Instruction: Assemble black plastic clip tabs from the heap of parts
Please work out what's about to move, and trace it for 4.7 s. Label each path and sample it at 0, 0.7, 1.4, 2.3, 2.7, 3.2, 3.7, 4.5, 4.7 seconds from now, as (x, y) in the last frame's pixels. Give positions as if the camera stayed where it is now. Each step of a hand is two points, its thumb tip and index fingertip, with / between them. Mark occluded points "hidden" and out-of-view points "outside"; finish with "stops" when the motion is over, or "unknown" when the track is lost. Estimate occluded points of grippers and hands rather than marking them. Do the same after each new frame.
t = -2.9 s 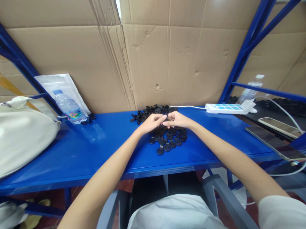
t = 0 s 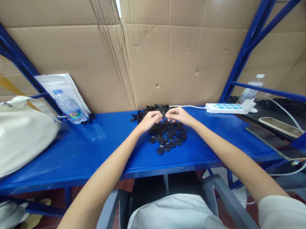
black round plastic clip tab: (164, 116) (166, 118) (182, 119) (181, 123) hidden hidden hidden hidden hidden
black round plastic clip tab: hidden hidden hidden (145, 116) (157, 112) (162, 113) (163, 111) stops
left hand: (162, 116)/(161, 121) (166, 121)/(162, 126) (154, 116)/(155, 117) (145, 119)/(149, 117) (159, 112)/(158, 110) (162, 111)/(161, 106) (163, 110)/(163, 109) (164, 111)/(163, 114) (164, 111)/(162, 114)
right hand: (165, 116)/(167, 120) (163, 116)/(166, 118) (181, 115)/(180, 116) (175, 116)/(174, 118) (165, 112)/(164, 112) (162, 117)/(161, 112) (165, 109)/(166, 117) (165, 108)/(169, 113) (165, 109)/(169, 115)

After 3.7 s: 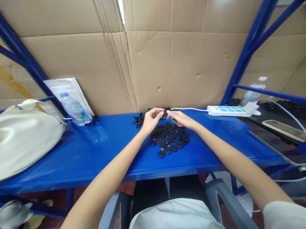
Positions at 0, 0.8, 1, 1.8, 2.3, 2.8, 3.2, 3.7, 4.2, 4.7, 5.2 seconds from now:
black round plastic clip tab: (165, 113) (167, 113) (167, 114) (167, 114) (168, 115) (167, 117) (168, 118) (176, 120) (167, 118) stops
left hand: (165, 112)/(165, 111) (166, 113)/(165, 117) (166, 113)/(164, 117) (167, 115)/(165, 118) (168, 115)/(166, 119) (167, 117)/(164, 122) (167, 117)/(166, 122) (163, 113)/(162, 118) (165, 114)/(164, 121) (166, 118)/(165, 124) (169, 120)/(166, 126)
right hand: (167, 111)/(168, 119) (167, 110)/(171, 116) (167, 111)/(171, 117) (167, 112)/(172, 117) (168, 113)/(174, 116) (166, 117)/(172, 119) (168, 117)/(172, 119) (167, 114)/(171, 118) (168, 118)/(170, 121) stops

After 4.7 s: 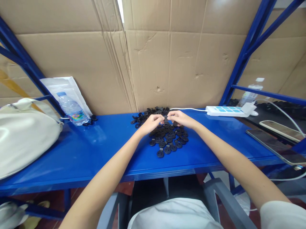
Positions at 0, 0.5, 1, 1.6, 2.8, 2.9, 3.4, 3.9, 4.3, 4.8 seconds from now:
left hand: (164, 118)/(163, 124) (167, 120)/(164, 126) (170, 123)/(164, 127) (165, 115)/(162, 123) stops
right hand: (166, 118)/(169, 121) (165, 119)/(169, 122) (164, 118)/(168, 120) (165, 117)/(169, 122) (163, 124)/(167, 125) (163, 123)/(166, 125) (166, 115)/(168, 118) stops

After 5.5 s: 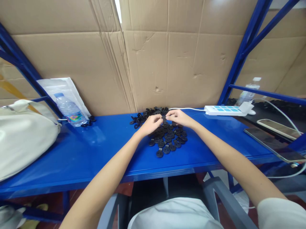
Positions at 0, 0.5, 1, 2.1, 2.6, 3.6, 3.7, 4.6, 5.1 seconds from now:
left hand: (162, 120)/(161, 125) (164, 119)/(162, 125) (165, 118)/(161, 123) (165, 118)/(162, 123) (162, 119)/(163, 114) (164, 117)/(163, 120) stops
right hand: (166, 119)/(166, 120) (166, 118)/(167, 120) (166, 118)/(167, 120) (166, 111)/(169, 121) (163, 118)/(168, 122) (163, 119)/(166, 118) (163, 119)/(166, 119) (165, 118)/(167, 119) (164, 120)/(168, 122)

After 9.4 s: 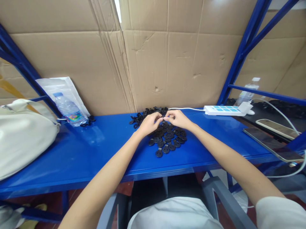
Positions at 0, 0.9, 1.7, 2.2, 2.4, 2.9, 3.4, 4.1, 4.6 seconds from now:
left hand: (162, 119)/(161, 120) (151, 127)/(152, 127) (167, 124)/(164, 127) (163, 115)/(160, 119) (164, 117)/(160, 119) (163, 117)/(159, 122) (163, 119)/(160, 123) (166, 121)/(161, 124) (166, 122)/(160, 126)
right hand: (164, 119)/(167, 121) (165, 114)/(165, 118) (163, 118)/(162, 115) (162, 117)/(164, 114) (163, 116)/(164, 115) (163, 119)/(162, 117) (161, 123)/(165, 124) (163, 124)/(168, 125) (162, 125)/(168, 126)

